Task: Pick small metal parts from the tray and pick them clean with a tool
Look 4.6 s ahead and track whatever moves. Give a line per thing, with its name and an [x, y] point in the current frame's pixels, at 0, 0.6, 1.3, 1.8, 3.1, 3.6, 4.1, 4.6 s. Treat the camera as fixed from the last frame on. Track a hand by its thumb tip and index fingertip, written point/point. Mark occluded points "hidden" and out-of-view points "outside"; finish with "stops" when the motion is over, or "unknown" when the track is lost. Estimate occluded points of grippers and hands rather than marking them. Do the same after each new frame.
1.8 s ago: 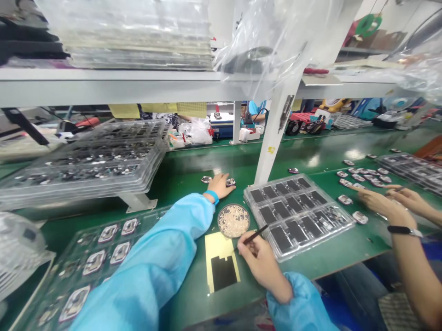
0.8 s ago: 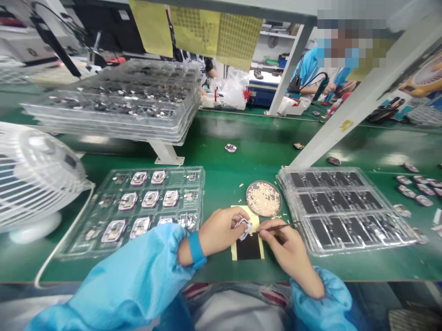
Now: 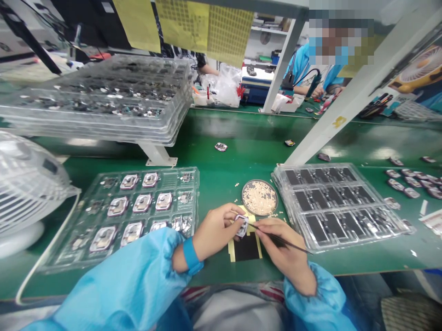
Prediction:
black tweezers: [280, 239] [278, 236] [281, 238] [411, 229] [273, 219] [271, 228] [273, 224] [275, 223]
purple-rimmed metal watch case: [241, 226] [241, 225] [240, 223] [260, 227] [243, 247] [246, 230] [246, 227] [249, 227]
left hand: [246, 221]/[244, 217] [248, 219]/[247, 217] [247, 217]/[246, 216] [253, 230]/[247, 212] [253, 222]/[249, 235] [244, 217]/[251, 216] [249, 231]/[255, 215] [250, 232]/[256, 214]
right hand: [261, 233]/[259, 231] [261, 233]/[259, 230] [261, 235]/[261, 236] [390, 219]/[366, 225] [261, 218]/[261, 226] [255, 228]/[257, 239] [257, 223]/[261, 237] [258, 223]/[261, 235]

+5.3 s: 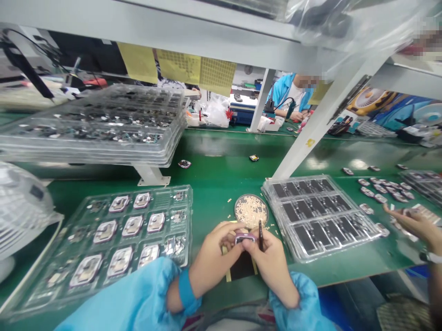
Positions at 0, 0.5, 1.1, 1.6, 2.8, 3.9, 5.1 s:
black tweezers: [261, 236] [264, 235] [259, 245] [264, 221] [278, 241] [260, 237] [268, 243]
purple-rimmed metal watch case: [244, 238] [242, 241] [240, 242] [239, 241] [207, 158] stops
purple-rimmed metal watch case: [300, 170] [300, 170] [300, 170] [300, 170] [278, 167] [233, 241] [235, 241]
left hand: [245, 243]/[250, 232] [243, 243]/[248, 239] [238, 245]/[247, 242] [235, 242]/[243, 232] [281, 169]/[279, 165] [234, 237]/[241, 237] [235, 238]/[240, 234]
right hand: [244, 239]/[249, 243] [249, 234]/[252, 230] [249, 244]/[246, 242] [260, 220]/[255, 220] [273, 239]/[266, 252] [253, 239]/[253, 239] [257, 243]/[253, 241]

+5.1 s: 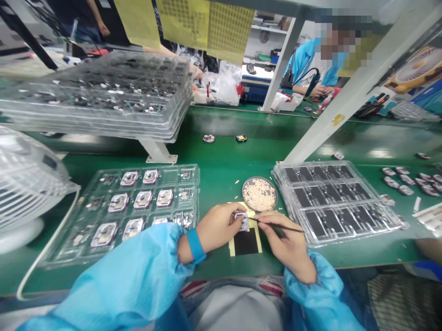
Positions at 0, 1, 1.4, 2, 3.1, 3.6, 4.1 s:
black tweezers: [276, 225] [285, 234] [423, 210] hidden [274, 219] [284, 218] [271, 221]
purple-rimmed metal watch case: [242, 221] [246, 220] [262, 216] [268, 224] [252, 232] [261, 225] [258, 220]
small circuit board with screen: hidden hidden hidden [407, 201] [261, 225] [262, 217] [250, 222]
left hand: [241, 218]/[247, 214] [241, 219]/[248, 211] [247, 212]/[244, 205] [253, 218]/[246, 213] [251, 226]/[251, 234] [253, 217]/[253, 216] [244, 228]/[255, 209]
right hand: [264, 224]/[260, 222] [273, 237]/[271, 239] [401, 208]/[396, 212] [388, 205]/[391, 210] [262, 226]/[264, 226] [268, 219]/[269, 221] [256, 222]/[257, 230]

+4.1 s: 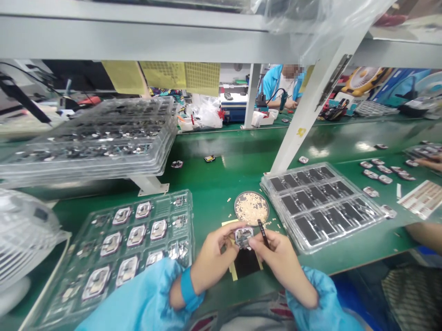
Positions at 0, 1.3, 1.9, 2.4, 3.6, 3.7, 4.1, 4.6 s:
black tweezers: [263, 234] [265, 229] [258, 225] [258, 232] [255, 240] [254, 240] [264, 221] [279, 240]
purple-rimmed metal watch case: [243, 237] [245, 235] [245, 238] [247, 240] [234, 239] [231, 240] [217, 210] [191, 166]
small circuit board with screen: [244, 239] [244, 236] [245, 238] [246, 240] [240, 240] [238, 239] [221, 209] hidden
left hand: [239, 247]/[247, 225] [244, 243]/[246, 225] [240, 237]/[247, 228] [242, 242]/[249, 235] [236, 240]/[245, 232] [235, 238]/[244, 231] [219, 204]/[222, 200] [194, 194]/[193, 195]
right hand: [249, 239]/[252, 247] [249, 235]/[256, 234] [242, 233]/[248, 237] [244, 235]/[249, 241] [246, 241]/[242, 240] [244, 241]/[242, 242] [258, 218]/[253, 215] [271, 242]/[264, 242]

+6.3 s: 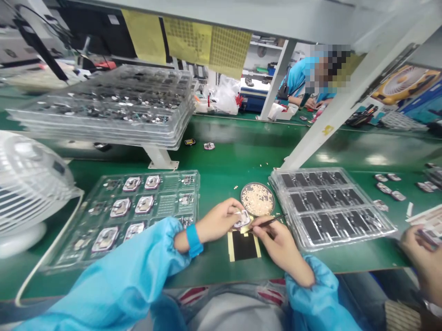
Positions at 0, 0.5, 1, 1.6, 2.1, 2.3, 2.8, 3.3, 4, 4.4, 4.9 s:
black tweezers: [262, 224] [289, 226] [281, 231] [278, 231] [278, 228] [280, 230] [286, 237] [322, 228] [372, 215] [268, 222] [267, 215]
purple-rimmed metal watch case: [242, 218] [240, 214] [242, 220] [242, 220] [242, 220] [243, 220] [247, 222] [255, 225] [250, 225] [249, 221] [250, 219]
small circuit board with screen: hidden hidden hidden hidden hidden hidden hidden [376, 218] [353, 213] [245, 225] [247, 221]
left hand: [245, 217]/[246, 212] [244, 219]/[244, 207] [250, 220]/[244, 216] [247, 219]/[244, 214] [247, 219]/[245, 215] [248, 217]/[246, 216] [247, 215]/[245, 216] [252, 225]/[244, 218] [251, 219]/[244, 219] [243, 211]/[246, 213] [248, 228]/[248, 212]
right hand: [255, 227]/[253, 226] [276, 224]/[276, 223] [267, 228]/[264, 226] [262, 227]/[259, 225] [264, 228]/[261, 225] [263, 230]/[260, 226] [272, 245]/[269, 245] [382, 212]/[397, 230] [348, 216]/[344, 212] [251, 226]/[254, 236] [253, 221]/[257, 233]

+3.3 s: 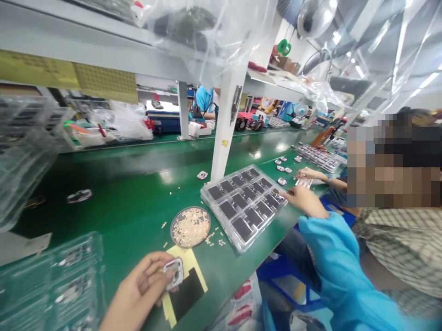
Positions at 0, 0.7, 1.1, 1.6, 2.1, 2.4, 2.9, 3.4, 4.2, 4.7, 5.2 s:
black tweezers: [241, 231] [268, 200] [198, 252] [197, 245] [199, 244] [197, 246] [198, 246] [198, 247] [203, 249] [191, 266] [199, 233]
purple-rimmed metal watch case: [173, 273] [166, 278] [161, 276] [168, 269] [169, 269] [170, 267] [174, 269] [172, 271] [170, 272] [164, 276] [157, 263]
small circuit board with screen: [278, 196] [259, 204] [173, 273] [176, 266] [177, 266] [177, 265] [180, 267] [179, 270] [179, 272] [173, 275] [165, 261]
left hand: [179, 269]/[175, 263] [177, 263]/[174, 265] [162, 262]/[172, 258] [178, 275]/[176, 254] [176, 274]/[177, 256] [179, 275]/[176, 258] [178, 274]/[183, 260] [176, 276]/[184, 263] [174, 274]/[181, 265] [172, 276]/[181, 267] [160, 265]/[167, 245]
right hand: [279, 191]/[289, 199] [255, 209]/[256, 205] [180, 271]/[188, 279] [181, 263]/[192, 273] [182, 262]/[191, 270] [179, 267]/[185, 252] [179, 266]/[187, 266] [181, 268]/[184, 251] [191, 253]/[188, 255] [183, 270]/[176, 270] [198, 234]/[193, 228]

